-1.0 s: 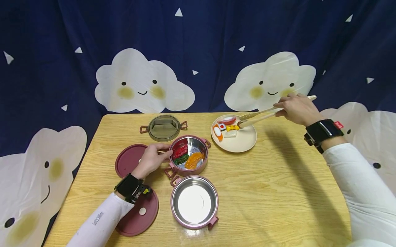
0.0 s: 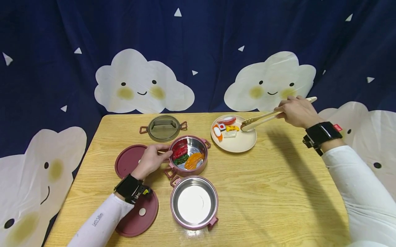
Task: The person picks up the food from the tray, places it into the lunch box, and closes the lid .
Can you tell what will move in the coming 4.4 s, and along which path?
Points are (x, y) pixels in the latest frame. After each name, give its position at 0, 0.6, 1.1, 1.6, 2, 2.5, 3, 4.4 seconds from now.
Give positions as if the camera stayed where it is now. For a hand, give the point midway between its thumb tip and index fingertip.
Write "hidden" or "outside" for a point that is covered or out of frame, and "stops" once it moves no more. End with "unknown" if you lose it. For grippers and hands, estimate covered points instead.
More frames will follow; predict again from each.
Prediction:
cream plastic tongs: (272, 115) (276, 112) (273, 111) (260, 113) (249, 116) (230, 124) (216, 132) (210, 134)
round brown toy mushroom: (243, 126) (243, 123) (236, 121) (223, 126) (213, 133) (199, 141) (193, 147) (191, 148)
right hand: (277, 115) (281, 112) (278, 112) (265, 113) (253, 115) (235, 123) (224, 129) (220, 130)

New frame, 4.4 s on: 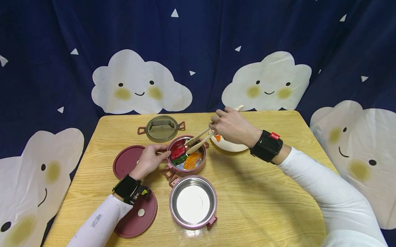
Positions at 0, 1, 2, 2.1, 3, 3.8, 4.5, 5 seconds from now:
cream plastic tongs: (208, 134) (233, 122) (263, 129) (264, 130) (262, 127) (260, 126) (264, 127) (269, 126)
flat whitish toy food slice: (228, 134) (228, 134) (228, 134) (228, 134) (228, 134) (228, 134) (231, 134) (236, 132)
left hand: (172, 150) (172, 150) (174, 175) (176, 178) (178, 187) stops
right hand: (218, 130) (239, 120) (268, 128) (269, 129) (268, 127) (266, 126) (268, 126) (273, 125)

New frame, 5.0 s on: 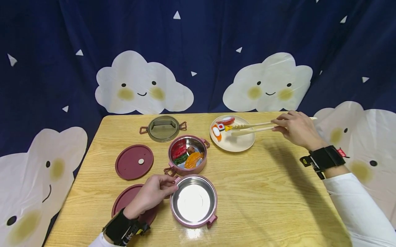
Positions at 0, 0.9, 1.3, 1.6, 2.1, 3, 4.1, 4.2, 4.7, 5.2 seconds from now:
cream plastic tongs: (269, 126) (263, 136) (255, 147) (249, 158) (237, 171) (220, 176) (226, 173) (229, 171) (247, 159) (260, 142)
flat whitish toy food slice: (236, 132) (222, 145) (212, 160) (205, 173) (197, 190) (188, 195) (185, 193) stops
right hand: (274, 125) (269, 135) (260, 146) (253, 156) (240, 168) (224, 174) (229, 173) (232, 171) (249, 158) (262, 141)

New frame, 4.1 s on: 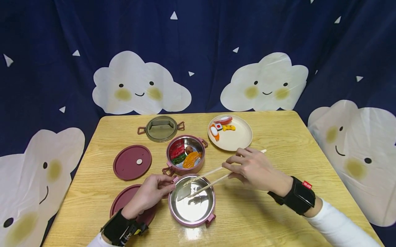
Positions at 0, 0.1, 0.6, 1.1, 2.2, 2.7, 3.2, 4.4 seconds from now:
cream plastic tongs: (224, 172) (227, 170) (245, 157) (257, 140) (262, 120) (262, 122) (262, 123) (265, 126)
right hand: (226, 171) (230, 170) (247, 156) (259, 140) (266, 121) (265, 123) (265, 125) (269, 128)

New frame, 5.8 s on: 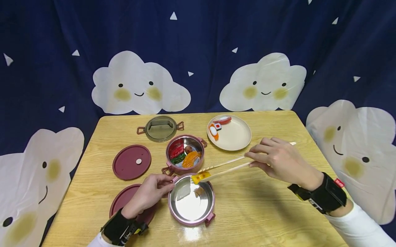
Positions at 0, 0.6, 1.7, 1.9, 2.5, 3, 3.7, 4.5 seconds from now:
cream plastic tongs: (246, 161) (228, 179) (217, 183) (220, 181) (237, 168) (252, 150) (253, 136) (249, 134)
yellow toy food roll: (200, 177) (190, 201) (184, 203) stops
right hand: (249, 159) (231, 176) (221, 179) (223, 180) (238, 166) (254, 150) (253, 136) (250, 136)

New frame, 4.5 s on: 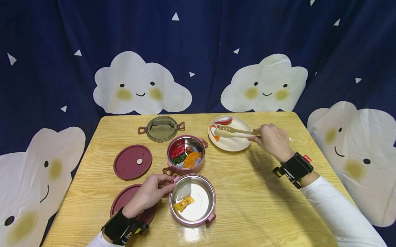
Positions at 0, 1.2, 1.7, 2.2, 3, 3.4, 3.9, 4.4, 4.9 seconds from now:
cream plastic tongs: (251, 134) (248, 134) (252, 136) (260, 138) (262, 155) (252, 171) (238, 179) (226, 184) (223, 187)
orange and white toy sushi: (215, 132) (215, 132) (216, 133) (220, 134) (210, 160) (204, 186) (194, 203) (192, 211) (190, 213)
right hand: (251, 137) (250, 138) (253, 138) (262, 141) (266, 156) (256, 171) (242, 179) (232, 184) (229, 185)

